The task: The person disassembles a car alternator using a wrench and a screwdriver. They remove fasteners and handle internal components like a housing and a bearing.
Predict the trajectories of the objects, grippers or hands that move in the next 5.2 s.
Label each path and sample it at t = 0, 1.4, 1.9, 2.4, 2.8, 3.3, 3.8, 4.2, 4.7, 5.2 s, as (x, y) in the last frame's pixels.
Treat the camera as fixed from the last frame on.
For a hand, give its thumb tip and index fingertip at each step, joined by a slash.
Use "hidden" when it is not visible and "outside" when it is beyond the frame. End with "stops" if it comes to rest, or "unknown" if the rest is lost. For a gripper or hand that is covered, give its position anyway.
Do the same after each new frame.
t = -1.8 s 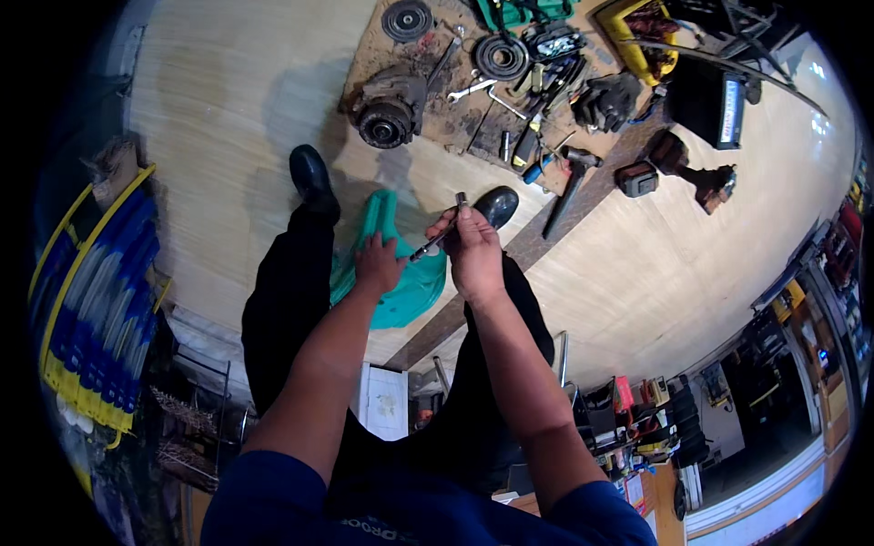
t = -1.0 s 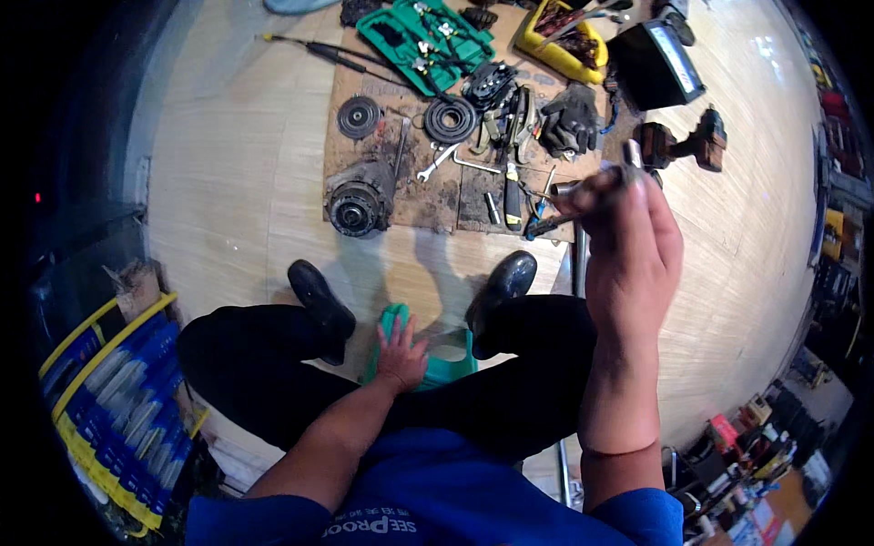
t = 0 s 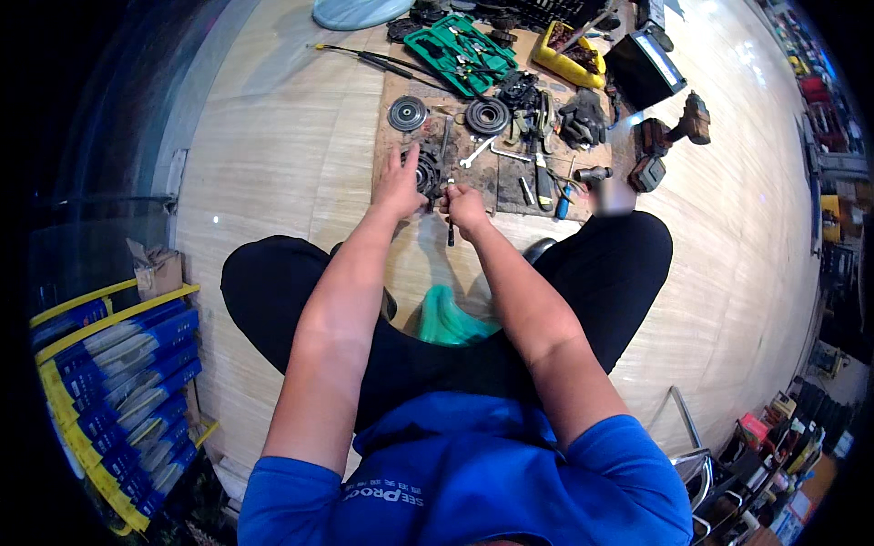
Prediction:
L-shaped socket wrench: (451, 212) (439, 220) (467, 197) (502, 156) (486, 160) (476, 173) (474, 163) (465, 165) stops
left hand: (421, 198)/(414, 144) (418, 196)/(423, 158) (414, 193)/(428, 155) (442, 183)/(421, 144) (437, 192)/(412, 144) (383, 141)/(385, 82) (377, 199)/(382, 159) (374, 201)/(381, 162) (374, 201)/(380, 161) (400, 176)/(405, 134)
right hand: (447, 185)/(440, 194) (440, 186)/(434, 200) (449, 174)/(451, 188) (494, 161)/(503, 175) (472, 166)/(492, 171) (477, 177)/(480, 181) (472, 164)/(476, 169) (463, 176)/(467, 172) (456, 180)/(461, 164) (462, 181)/(462, 159)

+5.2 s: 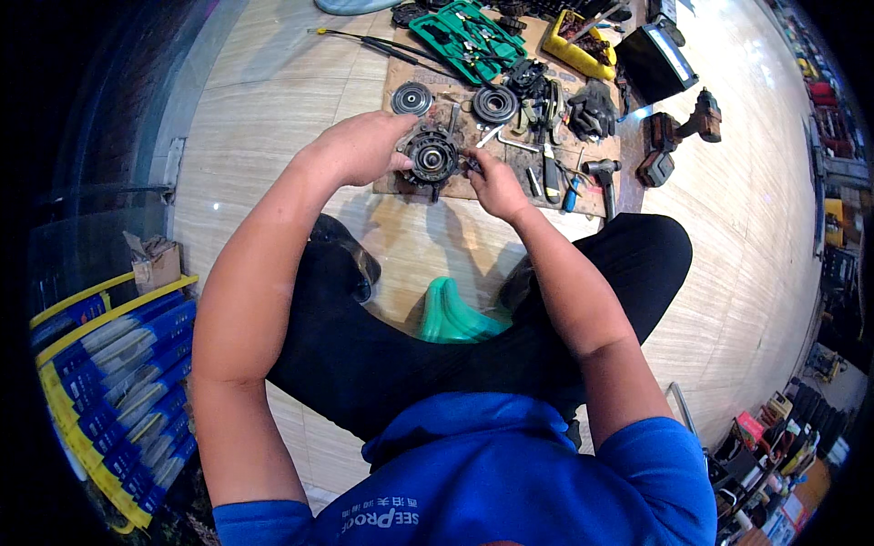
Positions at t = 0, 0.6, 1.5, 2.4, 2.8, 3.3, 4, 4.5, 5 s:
left hand: (406, 167)/(411, 123) (404, 147)/(410, 107) (390, 157)/(395, 111) (388, 158)/(391, 115) (384, 151)/(385, 108) (388, 159)/(391, 115) (389, 157)/(387, 117) (388, 154)/(391, 112) (393, 153)/(393, 113)
right hand: (469, 172)/(469, 149) (482, 144)/(466, 155) (460, 165)/(464, 150) (469, 154)/(468, 144) (456, 167)/(467, 165) (466, 171)/(464, 154) (472, 161)/(469, 150) stops

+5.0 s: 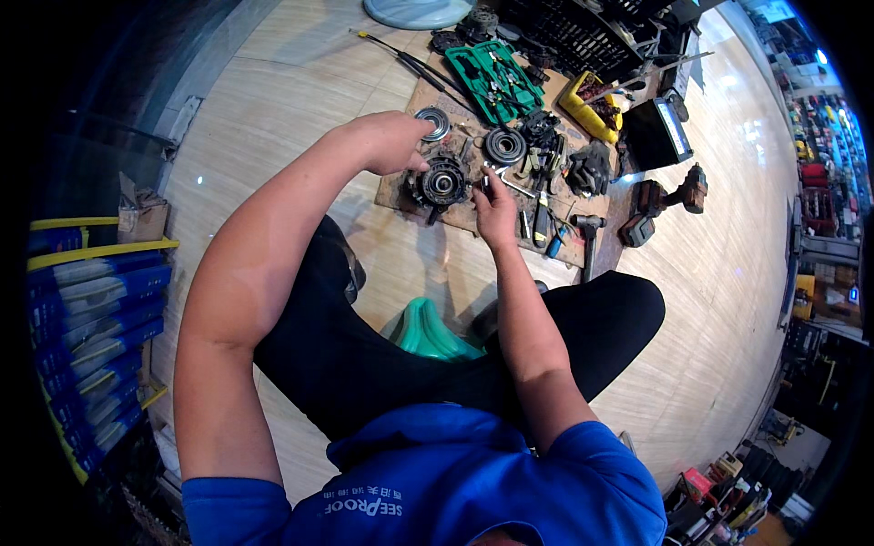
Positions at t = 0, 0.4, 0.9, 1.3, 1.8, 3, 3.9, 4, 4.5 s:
right hand: (479, 190)/(481, 171) (470, 194)/(478, 179) (482, 195)/(485, 180) (486, 184)/(486, 177) (478, 196)/(480, 189) (479, 189)/(488, 178) (477, 191)/(485, 180) stops

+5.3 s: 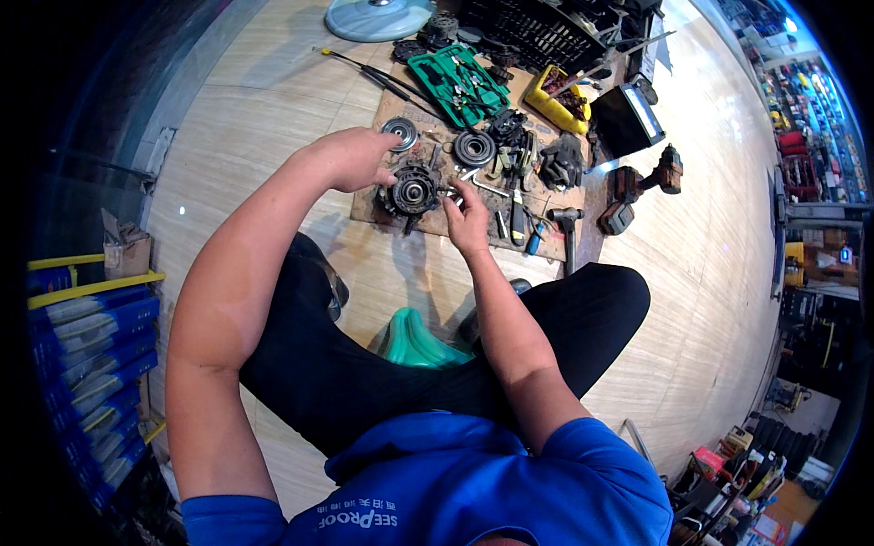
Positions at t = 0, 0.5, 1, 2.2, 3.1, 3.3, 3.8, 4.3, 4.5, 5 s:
L-shaped socket wrench: (453, 194) (454, 196) (457, 194) (508, 166) (446, 193) stops
right hand: (445, 198)/(452, 184) (447, 200)/(449, 186) (467, 189)/(458, 184) (488, 154)/(485, 154) (435, 184)/(445, 195) stops

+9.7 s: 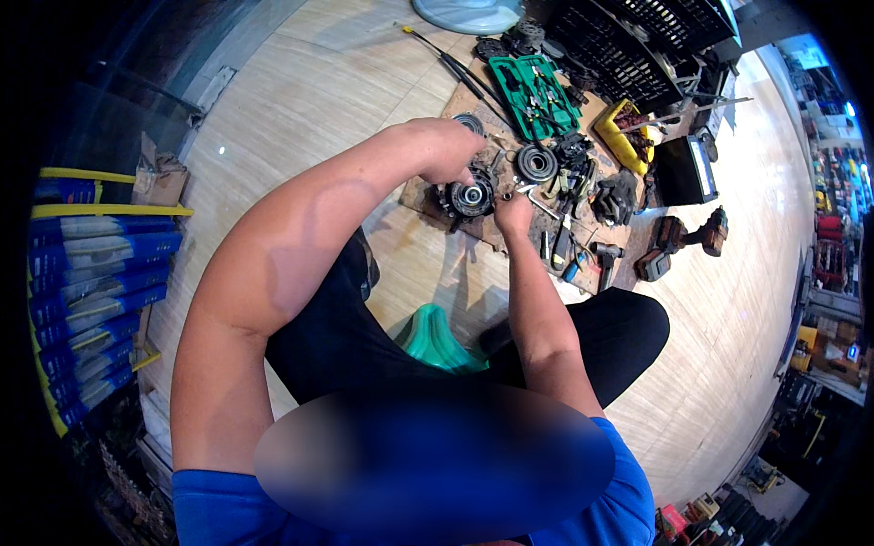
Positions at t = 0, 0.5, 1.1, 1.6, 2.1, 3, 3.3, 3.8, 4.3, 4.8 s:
L-shaped socket wrench: (508, 197) (509, 197) (509, 199) (510, 199) (522, 255) (507, 247) (509, 260) (476, 259) (470, 235) (462, 232)
left hand: (465, 183)/(476, 149) (465, 182)/(476, 148) (462, 182)/(472, 149) (460, 179)/(472, 141) (450, 177)/(462, 139) (443, 174)/(459, 140) (466, 178)/(482, 143) (470, 188)/(483, 152) (441, 177)/(451, 144) (445, 183)/(457, 151)
right hand: (495, 192)/(507, 200) (495, 191)/(506, 199) (495, 192)/(508, 201) (498, 198)/(508, 199) (515, 224)/(522, 228) (513, 221)/(516, 225) (509, 236)/(511, 239) (473, 230)/(471, 234) (485, 207)/(477, 213) (483, 204)/(472, 210)

